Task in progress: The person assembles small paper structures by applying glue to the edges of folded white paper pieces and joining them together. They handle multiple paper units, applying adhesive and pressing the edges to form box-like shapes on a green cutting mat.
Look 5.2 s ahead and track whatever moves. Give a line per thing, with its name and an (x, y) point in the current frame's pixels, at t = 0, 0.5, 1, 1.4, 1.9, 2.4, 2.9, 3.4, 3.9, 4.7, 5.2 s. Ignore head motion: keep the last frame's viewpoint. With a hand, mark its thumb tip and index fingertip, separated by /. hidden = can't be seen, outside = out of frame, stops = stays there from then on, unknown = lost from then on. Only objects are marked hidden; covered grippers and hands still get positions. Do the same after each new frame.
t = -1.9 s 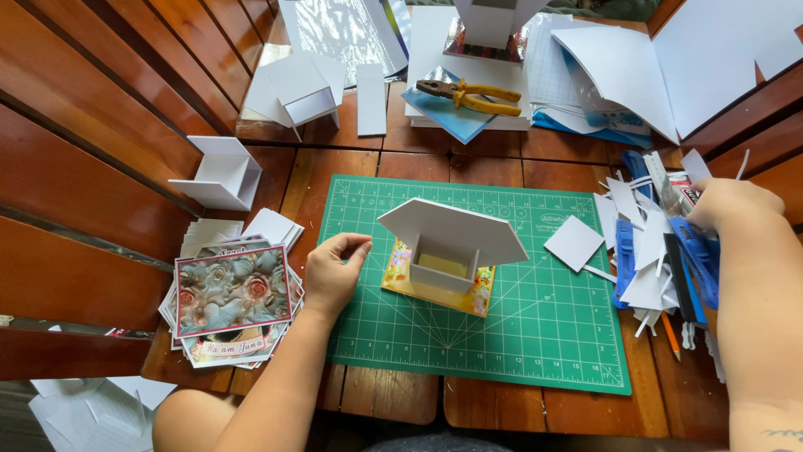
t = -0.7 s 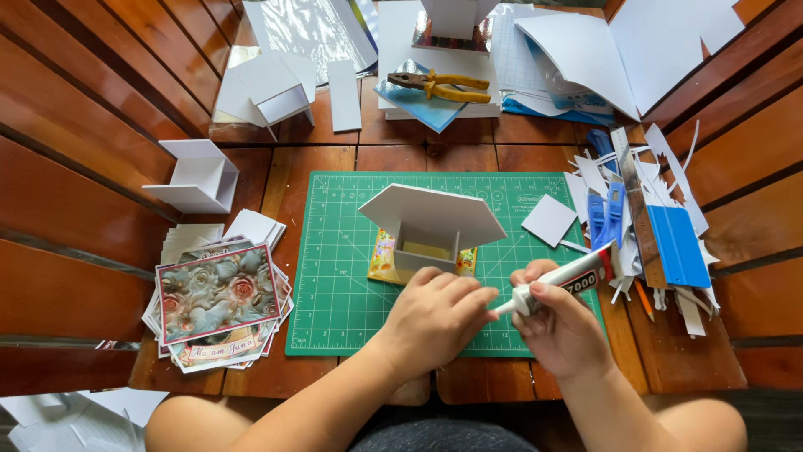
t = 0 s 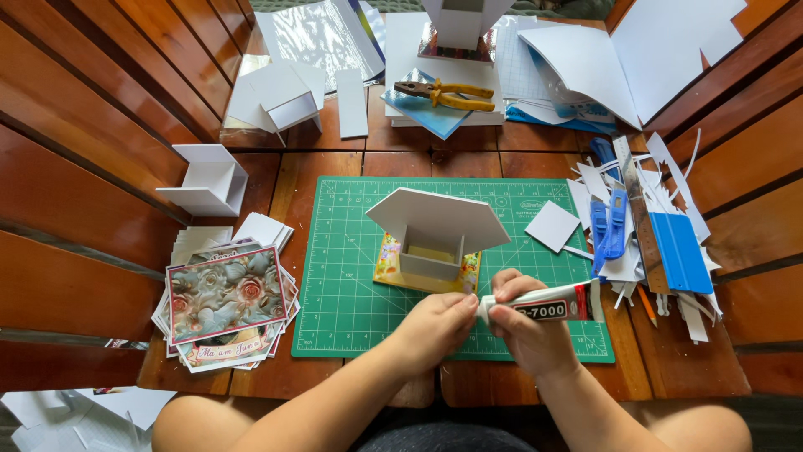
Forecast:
B-7000 glue tube: (540, 306) (533, 299) (534, 298) (531, 296) (525, 299) (612, 268) (622, 260) (603, 244) (527, 224) (488, 212) (483, 211)
small white glue cap: (485, 306) (469, 301) (470, 296) (468, 296) (441, 299) (342, 243) (341, 254) stops
white paper holder with hexagonal panel and yellow floral base: (433, 241) (433, 241) (433, 241) (433, 241) (433, 241) (433, 241) (433, 241) (455, 235) (448, 230) (441, 232) (440, 231)
left hand: (476, 299)/(462, 326) (465, 289)/(448, 320) (463, 287)/(443, 311) (471, 296)/(461, 296) (442, 283)/(427, 317) (344, 242)/(334, 249) (445, 269)/(385, 231) (461, 272)/(415, 205) (445, 272)/(425, 203) (439, 276)/(417, 205) (440, 276)/(417, 206)
right hand: (495, 312)/(502, 302) (495, 304)/(498, 289) (504, 296)/(502, 283) (501, 294)/(499, 279) (493, 305)/(496, 291) (594, 260)/(598, 249) (606, 242)/(610, 238) (592, 224)/(588, 219) (513, 217)/(516, 208) (463, 208)/(474, 200) (462, 207)/(472, 198)

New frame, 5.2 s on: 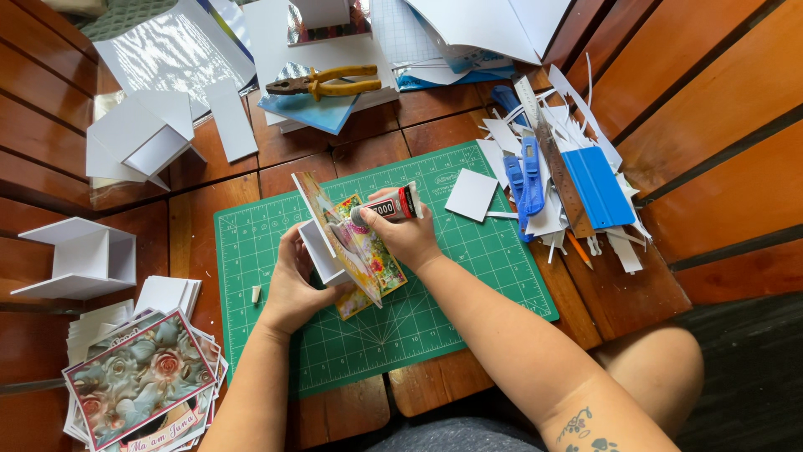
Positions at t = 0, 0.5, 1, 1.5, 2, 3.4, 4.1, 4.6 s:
B-7000 glue tube: (386, 207) (386, 208) (387, 209) (389, 214) (389, 213) (416, 249) (424, 260) (423, 260)
right hand: (363, 210)/(371, 197) (362, 211)/(370, 198) (363, 210)/(370, 198) (366, 216)/(373, 205) (367, 217)/(372, 205) (391, 253)/(395, 243) (401, 262)/(404, 252) (400, 262)/(403, 253)

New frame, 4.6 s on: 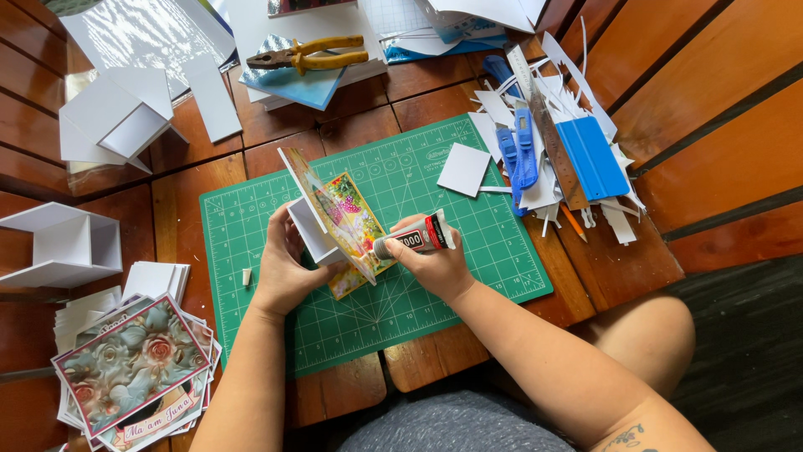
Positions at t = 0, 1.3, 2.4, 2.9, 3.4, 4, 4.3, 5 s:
B-7000 glue tube: (413, 237) (370, 186) (410, 239) (422, 232) (499, 201) (428, 210) (416, 212) (402, 214)
white paper holder with hexagonal panel and yellow floral base: (329, 225) (335, 226) (334, 224) (336, 221) (332, 218) (327, 214) (320, 210) (321, 211)
left hand: (348, 270)/(299, 203) (350, 272)/(300, 204) (350, 268)/(300, 200) (349, 268)/(290, 194) (350, 244)/(305, 241) (347, 249)/(338, 241) (340, 245)/(328, 239) (344, 244)/(330, 238)
right hand: (390, 241)/(393, 231) (349, 188)/(353, 180) (387, 244)/(391, 235) (389, 239)/(396, 229) (494, 189)/(485, 188) (402, 210)/(410, 195) (389, 213)/(398, 198) (382, 219)/(385, 200)

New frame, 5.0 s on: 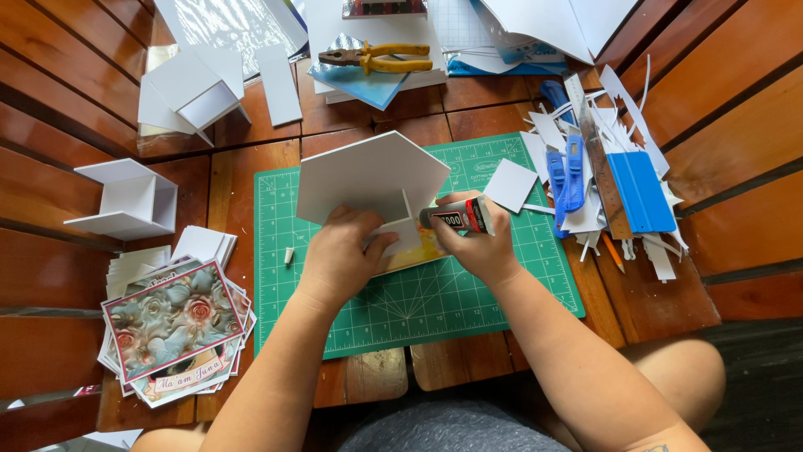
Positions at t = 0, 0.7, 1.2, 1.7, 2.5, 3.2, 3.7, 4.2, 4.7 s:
B-7000 glue tube: (455, 217) (451, 219) (461, 217) (457, 215) (463, 222) (472, 232) (468, 225) (459, 219) (468, 231)
right hand: (435, 219)/(441, 202) (431, 219)/(437, 207) (441, 218)/(446, 205) (435, 219)/(443, 204) (440, 225)/(446, 214) (450, 234)/(454, 222) (444, 227)/(450, 216) (437, 218)/(444, 209) (444, 229)/(451, 218)

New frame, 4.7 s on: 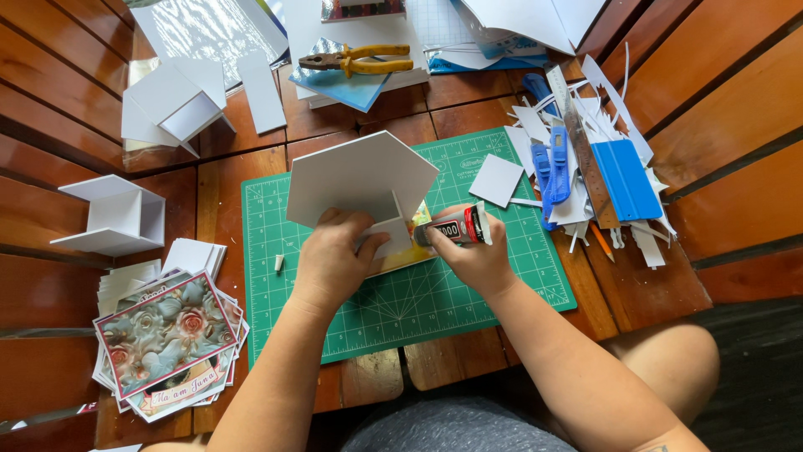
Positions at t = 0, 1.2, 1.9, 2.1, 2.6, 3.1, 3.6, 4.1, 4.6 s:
B-7000 glue tube: (453, 229) (438, 231) (423, 233) (418, 234) (423, 230) (433, 215) (444, 203) (453, 194) (457, 190)
white paper holder with hexagonal panel and yellow floral base: (366, 205) (353, 202) stops
left hand: (384, 239)/(372, 228) (376, 202)/(362, 209) stops
right hand: (430, 228)/(436, 217) (405, 240)/(412, 223) (397, 246)/(394, 231) (394, 248)/(392, 235) (397, 243)/(395, 231) (409, 227)/(407, 215) (420, 214)/(418, 202) (430, 201)/(429, 192) (434, 199)/(433, 191)

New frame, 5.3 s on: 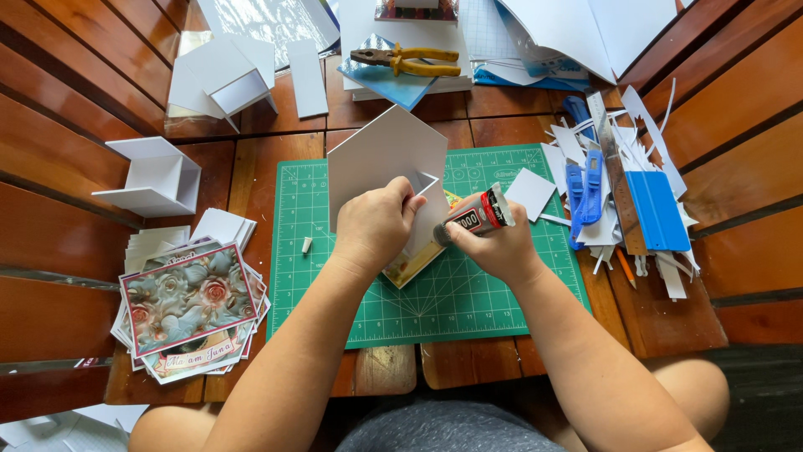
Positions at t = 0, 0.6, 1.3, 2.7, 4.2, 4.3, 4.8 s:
B-7000 glue tube: (474, 217) (500, 207) (518, 205) (501, 225) (458, 240) (457, 240) (451, 240)
white paper holder with hexagonal panel and yellow floral base: (394, 196) (394, 196) (410, 211) (412, 225) (416, 215) stops
left hand: (419, 199)/(404, 205) (418, 201)/(404, 207) (472, 247)/(475, 236) (385, 278)/(378, 247) (395, 240)/(401, 238) stops
right hand: (448, 225)/(449, 213) (476, 212)/(474, 202) (534, 195)/(513, 195) (523, 218)/(508, 209) (438, 246)/(436, 230) (436, 246)/(434, 232) (428, 249)/(428, 236)

